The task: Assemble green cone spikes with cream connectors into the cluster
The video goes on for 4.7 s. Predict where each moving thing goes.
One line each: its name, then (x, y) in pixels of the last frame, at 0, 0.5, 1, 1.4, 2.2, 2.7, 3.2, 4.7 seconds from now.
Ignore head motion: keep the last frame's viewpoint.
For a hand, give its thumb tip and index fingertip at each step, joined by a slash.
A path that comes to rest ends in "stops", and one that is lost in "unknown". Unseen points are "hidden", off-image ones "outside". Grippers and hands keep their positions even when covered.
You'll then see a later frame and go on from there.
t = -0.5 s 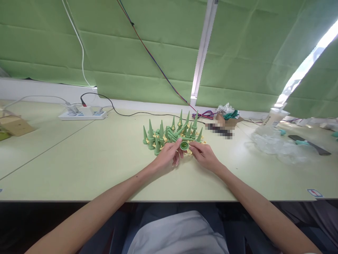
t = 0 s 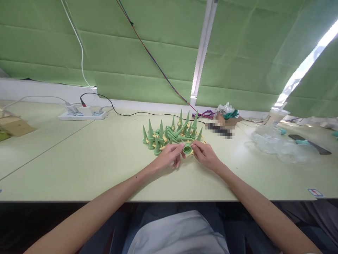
left hand: (185, 144)/(184, 158) (189, 151)/(190, 153) (188, 153)/(185, 156) (186, 151)/(186, 149) (188, 148)/(180, 155) (183, 142)/(183, 157) (185, 143)/(183, 157) (189, 149)/(183, 157)

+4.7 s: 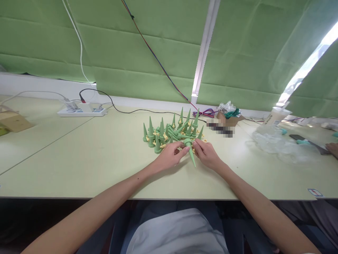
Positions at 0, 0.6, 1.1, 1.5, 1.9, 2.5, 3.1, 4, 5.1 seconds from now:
left hand: (190, 147)/(183, 155) (190, 148)/(185, 155) (190, 149)/(185, 155) (190, 149)/(185, 155) (191, 150)/(186, 155) (192, 153)/(183, 153) (191, 149)/(189, 142) stops

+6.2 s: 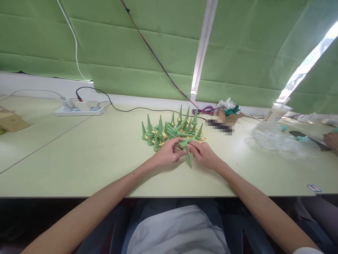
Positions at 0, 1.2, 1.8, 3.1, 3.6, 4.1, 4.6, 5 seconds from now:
green cone spike: (187, 152) (186, 145) (184, 149) (185, 151) (184, 151) stops
left hand: (189, 151)/(187, 142) (187, 149)/(188, 142) (190, 149)/(187, 140) (191, 148)/(188, 139) (189, 147)/(188, 143) (189, 144)/(187, 141) stops
right hand: (189, 146)/(195, 153) (190, 141)/(195, 154) (189, 140)/(193, 155) (189, 141)/(192, 153) (187, 143)/(191, 155) (187, 141)/(190, 154) stops

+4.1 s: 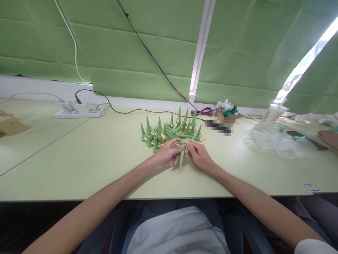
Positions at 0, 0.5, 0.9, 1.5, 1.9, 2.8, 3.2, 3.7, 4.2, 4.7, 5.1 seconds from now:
green cone spike: (182, 152) (182, 154) (181, 154) (180, 155) (179, 156) (179, 156) (179, 156) (180, 156) (181, 155) (180, 158) (180, 162)
left hand: (188, 146)/(186, 142) (186, 146)/(188, 141) (187, 145)/(189, 141) (188, 147)/(189, 142) (188, 147)/(191, 143) (187, 147)/(191, 145) (187, 147)/(190, 145) (187, 147)/(192, 144) (188, 147)/(189, 146) (186, 151)/(186, 149) (186, 153)/(184, 156)
right hand: (186, 143)/(189, 155) (187, 143)/(189, 156) (186, 145)/(187, 157) (184, 148)/(190, 150) (184, 149)/(185, 151) (185, 150)/(191, 153) (185, 150)/(190, 153) (187, 146)/(190, 153) (189, 144)/(194, 152) (188, 145)/(193, 153) (185, 147)/(191, 155)

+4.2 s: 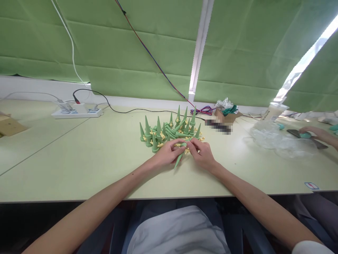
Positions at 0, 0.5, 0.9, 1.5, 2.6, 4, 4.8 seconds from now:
green cone spike: (180, 155) (180, 158) (179, 161) stops
left hand: (188, 147)/(189, 145) (186, 151)/(186, 149) (185, 152)/(183, 155) (184, 151)/(180, 156) (180, 148)/(183, 146) (180, 151)/(181, 154) (186, 154)/(183, 149)
right hand: (188, 143)/(193, 151) (187, 144)/(192, 152) (185, 147)/(190, 154) (184, 148)/(190, 156) (183, 151)/(186, 158) (183, 150)/(188, 158) (189, 140)/(192, 147)

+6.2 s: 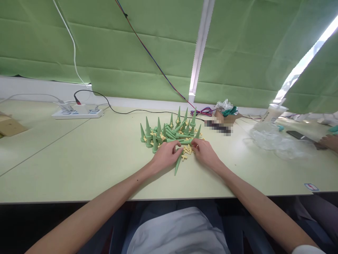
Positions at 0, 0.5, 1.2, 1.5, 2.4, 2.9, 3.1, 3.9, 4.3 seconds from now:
green cone spike: (178, 161) (179, 161) (178, 160) (179, 159) (178, 154) (179, 154) (179, 154) (181, 154) (180, 151)
left hand: (182, 148)/(181, 151) (182, 148)/(181, 152) (182, 149)/(181, 152) (182, 148)/(181, 150) (181, 144)/(178, 146) (182, 145)/(180, 146) (182, 145)/(181, 146) (185, 149)/(185, 144) (187, 149)/(184, 143)
right hand: (194, 147)/(192, 148) (193, 147)/(191, 149) (193, 141)/(191, 143) (190, 142)/(188, 142) (188, 144)/(187, 147) stops

